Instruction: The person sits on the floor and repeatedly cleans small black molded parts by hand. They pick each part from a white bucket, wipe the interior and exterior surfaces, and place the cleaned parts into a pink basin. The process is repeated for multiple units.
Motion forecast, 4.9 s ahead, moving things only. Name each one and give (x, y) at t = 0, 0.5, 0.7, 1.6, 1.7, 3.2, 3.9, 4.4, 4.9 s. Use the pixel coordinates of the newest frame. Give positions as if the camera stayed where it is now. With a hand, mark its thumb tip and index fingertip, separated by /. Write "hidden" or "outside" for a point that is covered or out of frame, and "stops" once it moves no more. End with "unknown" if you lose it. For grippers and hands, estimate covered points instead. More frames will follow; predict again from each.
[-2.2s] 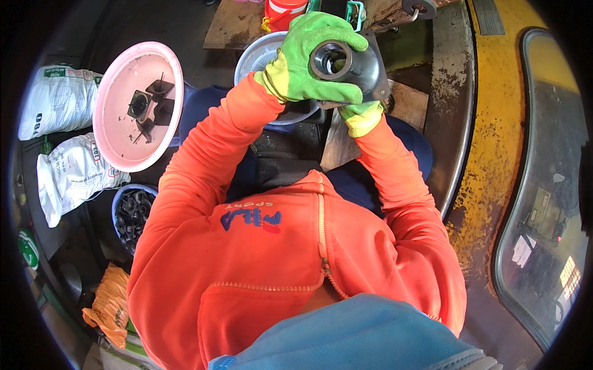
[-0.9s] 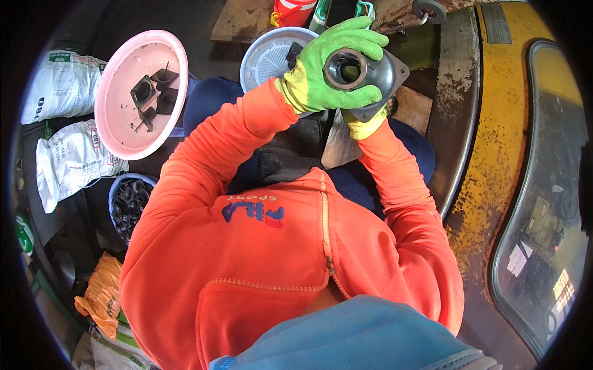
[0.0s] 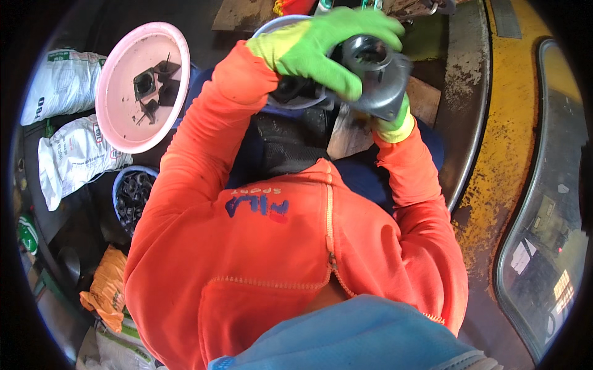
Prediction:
black plastic horn with square flange: (373, 72) (368, 68) (366, 72) (362, 68) (362, 72) (356, 41) (316, 14) (327, 15) (364, 44)
small dark-handled trimming knife: hidden hidden hidden hidden hidden (409, 44) (381, 51) (384, 56) (425, 61)
left hand: (356, 88)/(391, 46) (374, 86)/(386, 51) (372, 95)/(390, 62) (370, 90)/(384, 57) (369, 96)/(384, 63) (358, 35)/(352, 12) (340, 28)/(339, 6) (342, 41)/(352, 14) (386, 63)/(394, 44)
right hand: (333, 84)/(338, 50) (368, 53)/(359, 32) (330, 90)/(335, 55) (332, 89)/(343, 48) (331, 98)/(337, 59) (396, 47)/(380, 35) (380, 56)/(378, 45) (391, 43)/(378, 37) (399, 53)/(403, 39)

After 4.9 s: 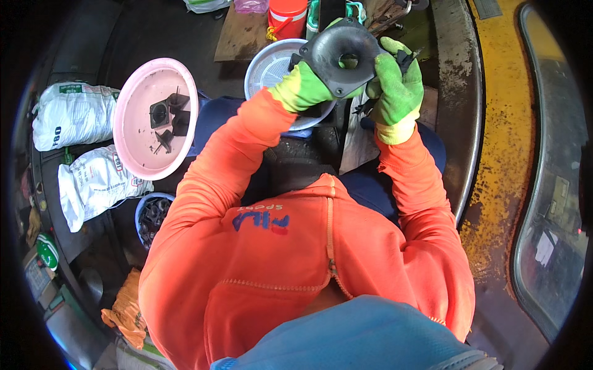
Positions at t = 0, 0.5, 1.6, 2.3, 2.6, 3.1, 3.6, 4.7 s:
black plastic horn with square flange: (343, 57) (318, 54) (333, 83) (332, 93) (327, 91) (309, 49) (337, 56) (308, 59)
small dark-handled trimming knife: (404, 61) hidden hidden hidden hidden (393, 69) (386, 55) (346, 55)
left hand: (367, 71)/(371, 51) (342, 71)/(333, 42) (343, 87)/(353, 54) (340, 110)/(356, 77) (327, 103)/(343, 72) (326, 67)/(334, 35) (343, 75)/(341, 20) (295, 27)/(328, 31)
right hand: (376, 59)/(379, 44) (332, 76)/(329, 63) (322, 95)/(317, 70) (325, 99)/(309, 88) (331, 79)/(308, 80) (387, 58)/(382, 40) (367, 59)/(353, 52) (351, 62)/(344, 47)

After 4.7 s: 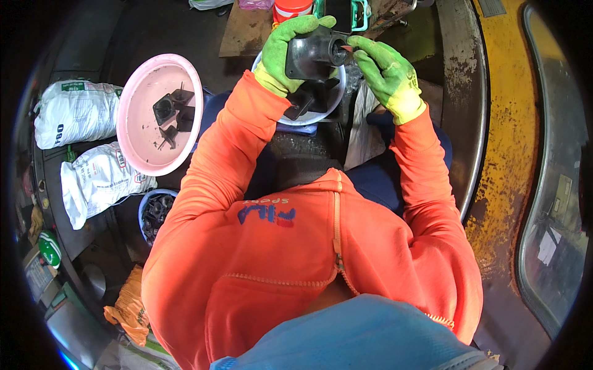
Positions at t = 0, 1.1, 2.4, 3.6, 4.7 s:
small dark-handled trimming knife: (353, 50) (346, 65) (352, 52) (334, 70) (340, 77)
left hand: (302, 22)/(334, 26) (331, 62)/(312, 0) (292, 31)/(332, 25) (313, 62)/outside (326, 92)/(309, 14)
right hand: (358, 56)/(351, 41) (352, 70)/(328, 76) (358, 58)/(353, 39) (334, 76)/(326, 64) (345, 82)/(328, 89)

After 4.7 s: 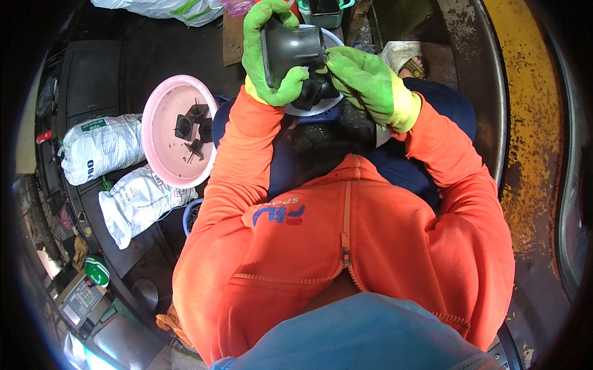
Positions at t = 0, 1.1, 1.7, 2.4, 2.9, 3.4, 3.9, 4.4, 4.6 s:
black plastic horn with square flange: (291, 48) (227, 64) (241, 232) (228, 228) hidden hidden hidden hidden hidden
black plastic horn with square flange: hidden hidden hidden hidden hidden (319, 51) (326, 7) (340, 27) (329, 13)
small dark-handled trimming knife: (327, 57) (379, 20) (381, 44) (374, 27) (368, 12) (367, 24) (379, 0) outside hidden
left hand: (311, 77)/(265, 8) (203, 77)/(201, 56) (252, 213)/(255, 213) (241, 221)/(241, 220) (230, 168)/(230, 164) (309, 50)/(312, 37) (307, 5)/outside (346, 39)/(339, 2) (342, 28)/outside
right hand: (332, 62)/(320, 73) (375, 6)/(356, 15) (370, 20)/(366, 32) (389, 27)/(386, 39) (363, 16)/(360, 13) (373, 32)/(367, 17) (371, 11)/(372, 3) (366, 1)/(351, 9) (348, 16)/(341, 16)

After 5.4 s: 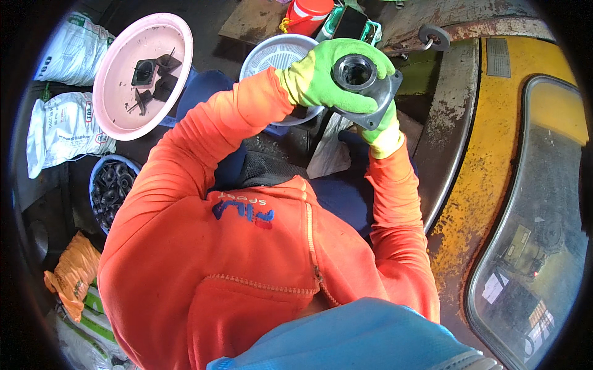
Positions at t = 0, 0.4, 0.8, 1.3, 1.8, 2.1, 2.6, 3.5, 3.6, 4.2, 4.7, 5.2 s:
black plastic horn with square flange: (364, 85) (353, 115) (378, 84) (367, 90) (348, 115) (371, 87) (370, 86) (386, 86) (376, 82) (367, 96) (341, 145) (376, 87)
left hand: (367, 107)/(382, 77) (345, 146)/(382, 122) (383, 108)/(390, 68) (369, 107)/(382, 80) (345, 137)/(377, 118) (355, 110)/(390, 78) (377, 104)/(385, 75) (371, 103)/(399, 62) (379, 104)/(396, 67) (370, 115)/(385, 86) (327, 169)/(367, 152) (381, 108)/(388, 72)
right hand: (334, 95)/(341, 63) (326, 123)/(329, 91) (350, 85)/(355, 68) (334, 105)/(345, 73) (334, 126)/(328, 91) (337, 102)/(345, 71) (341, 86)/(351, 64) (343, 87)/(357, 65) (346, 84)/(363, 59) (332, 105)/(345, 73) (325, 143)/(325, 107) (343, 84)/(354, 63)

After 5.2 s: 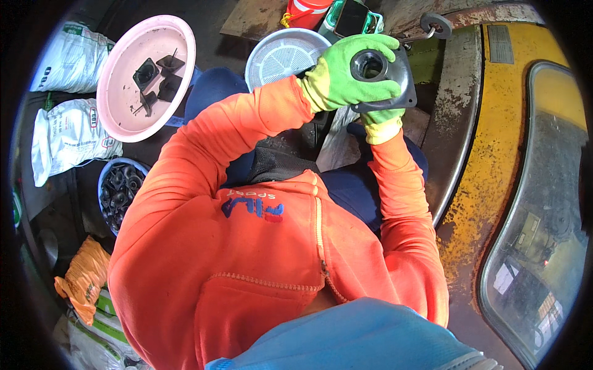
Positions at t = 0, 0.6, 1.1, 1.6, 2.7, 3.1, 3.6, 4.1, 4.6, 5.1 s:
black plastic horn with square flange: (382, 76) (372, 84) (359, 109) (379, 72) (346, 136) (381, 76) (375, 93) (353, 128) (322, 21) (376, 64)
small dark-handled trimming knife: hidden hidden hidden hidden hidden hidden hidden hidden (390, 83) (411, 72)
left hand: (388, 97)/(393, 61) (382, 100)/(388, 72) (357, 130)/(387, 111) (391, 96)/(392, 57) (337, 143)/(392, 130) (386, 99)/(396, 63) (373, 108)/(393, 84) (348, 140)/(380, 125) (363, 40)/(367, 21) (350, 24)/(378, 34)
right hand: (349, 74)/(359, 54) (343, 94)/(354, 65) (334, 126)/(335, 91) (357, 78)/(360, 58) (325, 131)/(328, 102) (353, 73)/(360, 52) (341, 104)/(346, 82) (336, 137)/(323, 109) (412, 71)/(379, 62) (403, 68)/(389, 57)

